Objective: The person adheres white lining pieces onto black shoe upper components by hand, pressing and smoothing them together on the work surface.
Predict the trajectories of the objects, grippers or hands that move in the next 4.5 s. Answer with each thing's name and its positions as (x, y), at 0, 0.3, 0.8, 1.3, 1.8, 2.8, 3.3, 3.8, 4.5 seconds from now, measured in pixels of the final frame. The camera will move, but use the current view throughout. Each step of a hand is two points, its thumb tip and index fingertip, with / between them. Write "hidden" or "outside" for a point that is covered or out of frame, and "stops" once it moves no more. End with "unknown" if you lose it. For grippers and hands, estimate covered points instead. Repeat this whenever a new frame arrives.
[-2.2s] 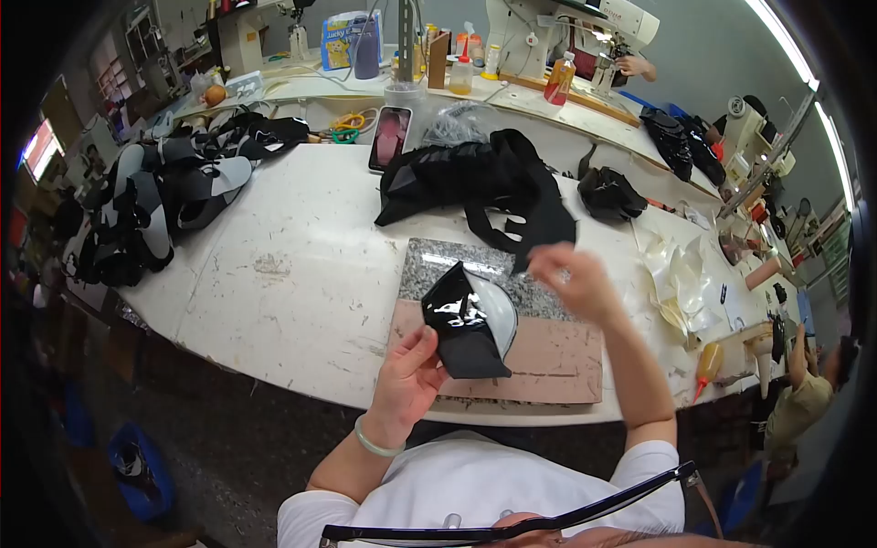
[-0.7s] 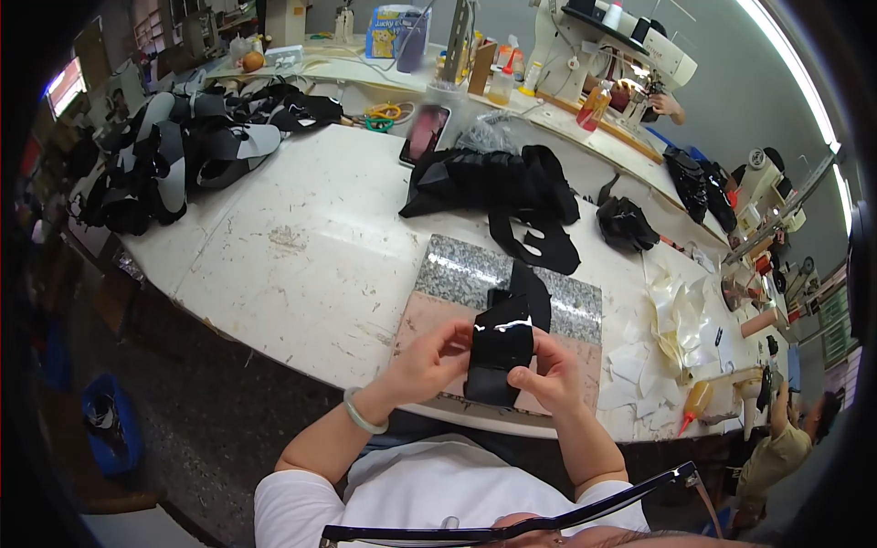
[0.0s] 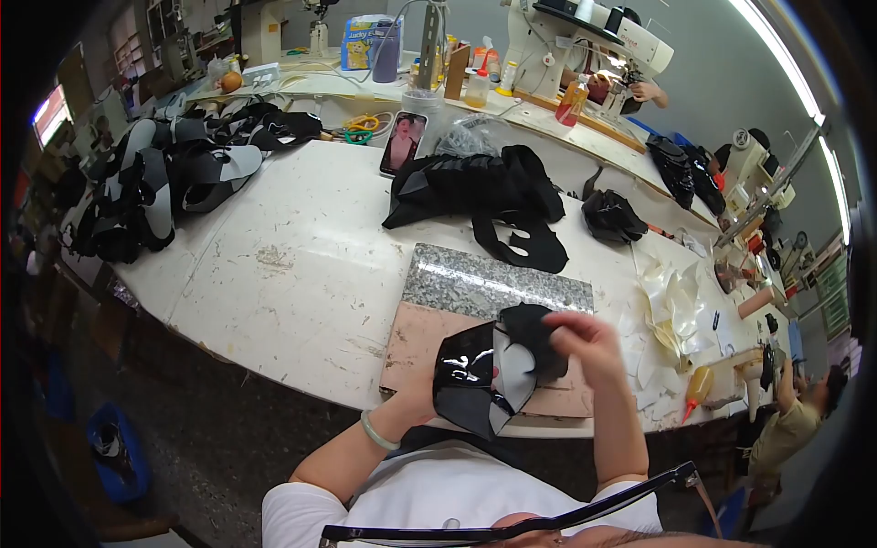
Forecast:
glossy black shoe upper with pale toe lining: (480, 377) (474, 372) (490, 376) (523, 364) (581, 349) (613, 345) (609, 344) (584, 355) (561, 367)
matte black fabric lining piece: (533, 337) (627, 294) (566, 342) (566, 331) (564, 313) (591, 331) hidden hidden hidden
left hand: (467, 368)/(486, 353) (452, 358)/(471, 345) (512, 414)/(522, 383) (502, 373)/(515, 365) (555, 337)/(565, 336) (601, 344)/(613, 362) (606, 389)/(607, 367) (577, 401)/(579, 376) (544, 412)/(548, 410)
right hand: (554, 335)/(549, 319) (625, 319)/(632, 301) (501, 413)/(521, 393) (530, 402)/(549, 386) (596, 387)/(608, 357) (620, 382)/(632, 358) (614, 386)/(626, 362) (578, 413)/(595, 386) (567, 416)/(570, 388)

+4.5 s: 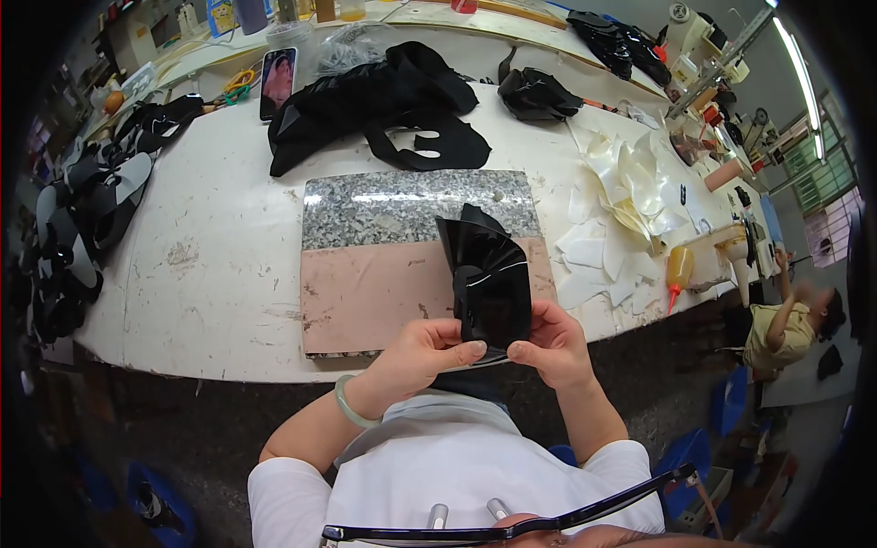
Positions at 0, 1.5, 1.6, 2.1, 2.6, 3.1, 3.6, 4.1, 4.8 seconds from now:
glossy black shoe upper with pale toe lining: (491, 285) (499, 317) (499, 319) (499, 338) (509, 345) (467, 287) (454, 257) (423, 189) (433, 206)
left hand: (481, 348)/(489, 342) (475, 391)/(461, 390) (472, 390)/(455, 393) (469, 393)/(475, 384) (479, 398)/(466, 400) (453, 346)/(460, 335) (442, 251)/(455, 252) (363, 148)/(387, 162) (412, 168)/(403, 204)
right hand: (512, 347)/(510, 308) (497, 354)/(493, 336) (495, 358)/(491, 339) (497, 366)/(485, 333) (501, 345)/(503, 324) (491, 284)/(514, 209) (495, 214)/(486, 163) (475, 229)/(483, 213) (480, 228)/(492, 240)

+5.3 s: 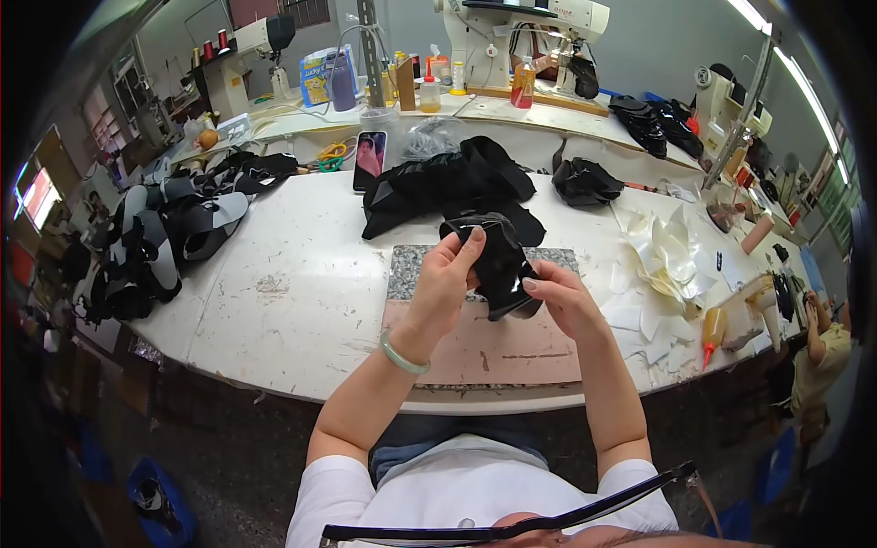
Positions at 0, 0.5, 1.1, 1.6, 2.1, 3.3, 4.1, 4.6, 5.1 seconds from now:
glossy black shoe upper with pale toe lining: (496, 260) (482, 242) (511, 254) (523, 261) (537, 265) (528, 253) (532, 262) (509, 276) (513, 287)
left hand: (477, 230)/(491, 235) (486, 264)/(496, 250) (502, 292)/(514, 261) (489, 261)/(506, 240) (508, 244)/(514, 240) (512, 240)/(508, 246) (516, 251)/(522, 244) (507, 313)/(508, 305) (511, 271)/(505, 269)
right hand: (526, 282)/(523, 290) (521, 274)/(520, 276) (543, 273)/(539, 276) (545, 269)/(541, 274) (550, 263)/(543, 267) (537, 270)/(549, 237) (537, 273)/(545, 241) (524, 294)/(528, 296) (526, 259)/(525, 260)

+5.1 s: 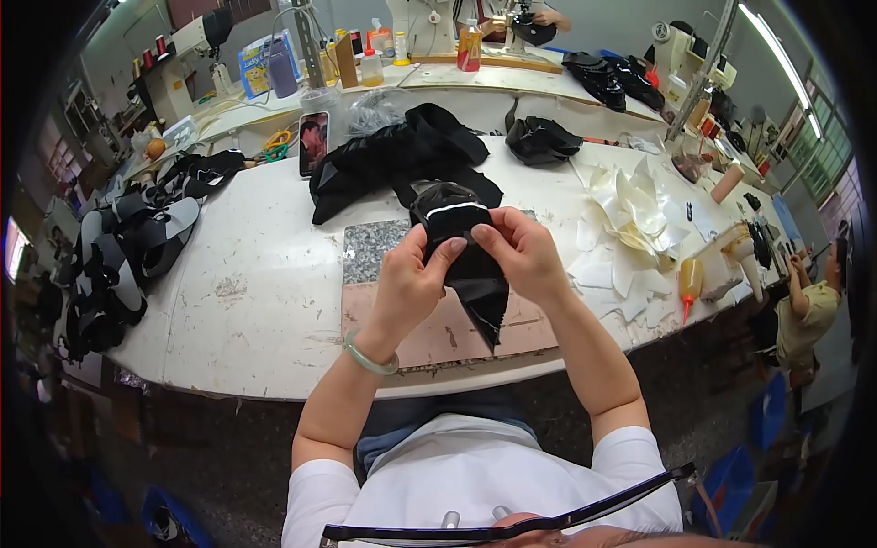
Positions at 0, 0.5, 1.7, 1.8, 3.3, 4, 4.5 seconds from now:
glossy black shoe upper with pale toe lining: (466, 258) (457, 234) (454, 343) (464, 342) (441, 366) (442, 351) (452, 343)
matte black fabric lining piece: hidden hidden (453, 311) (463, 317) (424, 351) (440, 335) (455, 325)
left hand: (461, 241)/(455, 239) (455, 293)/(456, 276) (415, 338)/(403, 291) (417, 345)/(414, 292) (403, 385)/(385, 368) (413, 338)/(378, 284) (438, 333)/(435, 313)
right hand: (476, 226)/(477, 227) (482, 268)/(472, 253) (461, 376)/(461, 340) (487, 333)/(491, 290) (400, 345)/(397, 332) (416, 343)/(419, 318) (483, 333)/(461, 289)

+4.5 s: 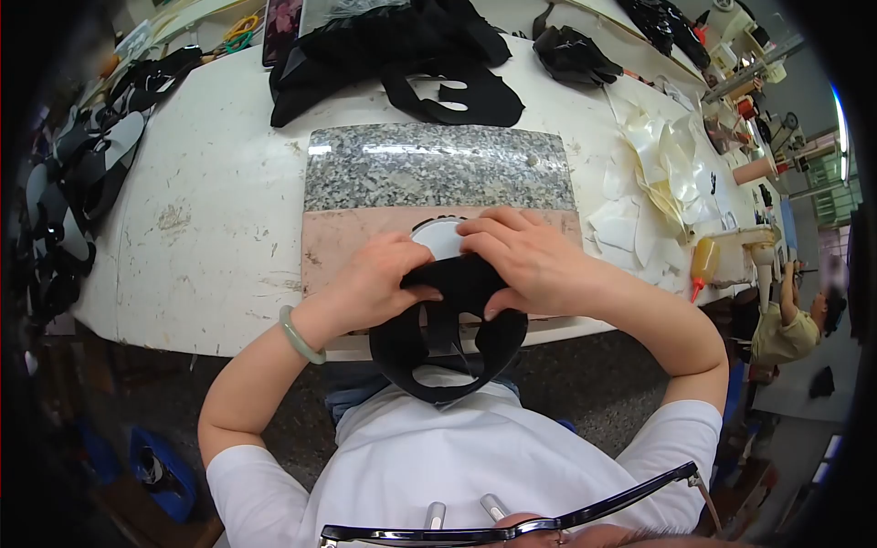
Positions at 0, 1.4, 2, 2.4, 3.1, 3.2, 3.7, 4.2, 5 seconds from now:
glossy black shoe upper with pale toe lining: (449, 315) (455, 270) (452, 280) (453, 278) (451, 274) (448, 278) (451, 280) (459, 280) (462, 291)
matte black fabric lining piece: (455, 290) (459, 281) (452, 245) (448, 234) (449, 231) (442, 240) (444, 234) (470, 230) (468, 241)
left hand: (430, 297)/(429, 269) (396, 296)/(415, 254) (399, 269)/(392, 244) (399, 262)/(403, 229) (407, 273)/(421, 222) (408, 282)/(418, 219) (415, 262)/(414, 211) (446, 253)/(469, 216) (450, 368)/(460, 336)
right hand: (491, 305)/(469, 243) (525, 273)/(517, 262) (499, 246)/(504, 236) (492, 234)/(506, 229) (479, 239)/(479, 212) (474, 284)/(444, 245) (496, 289)/(466, 277) (500, 306)/(465, 291) (499, 360)/(483, 341)

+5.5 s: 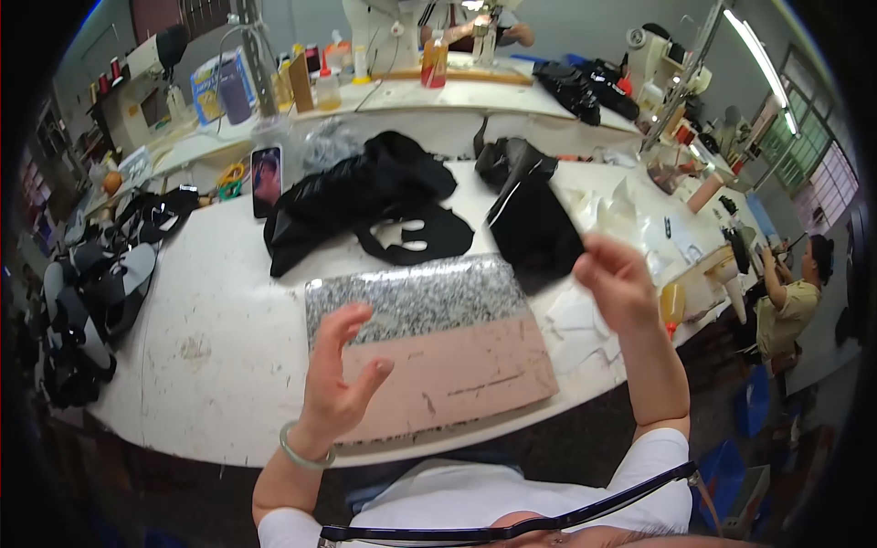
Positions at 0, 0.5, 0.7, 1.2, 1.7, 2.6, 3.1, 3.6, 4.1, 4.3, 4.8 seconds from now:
glossy black shoe upper with pale toe lining: (532, 219) (531, 148) (510, 168) (518, 163) stops
matte black fabric lining piece: (515, 204) (549, 129) hidden hidden hidden hidden hidden hidden hidden hidden hidden
black and gray shoe upper with pale toe lining: (123, 281) (123, 281) (123, 281) (123, 281) (95, 205) (357, 339) (341, 382) (360, 375) (364, 370) (368, 371) (389, 386)
left hand: (386, 361)/(364, 316) (267, 363)/(257, 348) (187, 354)/(179, 349) (115, 281)/(96, 256) (78, 226)/(80, 223) (299, 424)/(289, 405) (365, 443)/(342, 401) (374, 422)/(350, 392) (378, 423)/(364, 398) (357, 415)/(368, 397) (404, 451)/(398, 444)
right hand: (575, 266)/(570, 251) (519, 134)/(526, 137) (510, 140)/(520, 148) (429, 318)/(420, 298) (427, 340)/(425, 327) (360, 417)/(339, 394) (389, 440)/(375, 419) (396, 415)/(386, 410) (397, 427)/(397, 421) (400, 434)/(400, 428) (432, 454)/(430, 442)

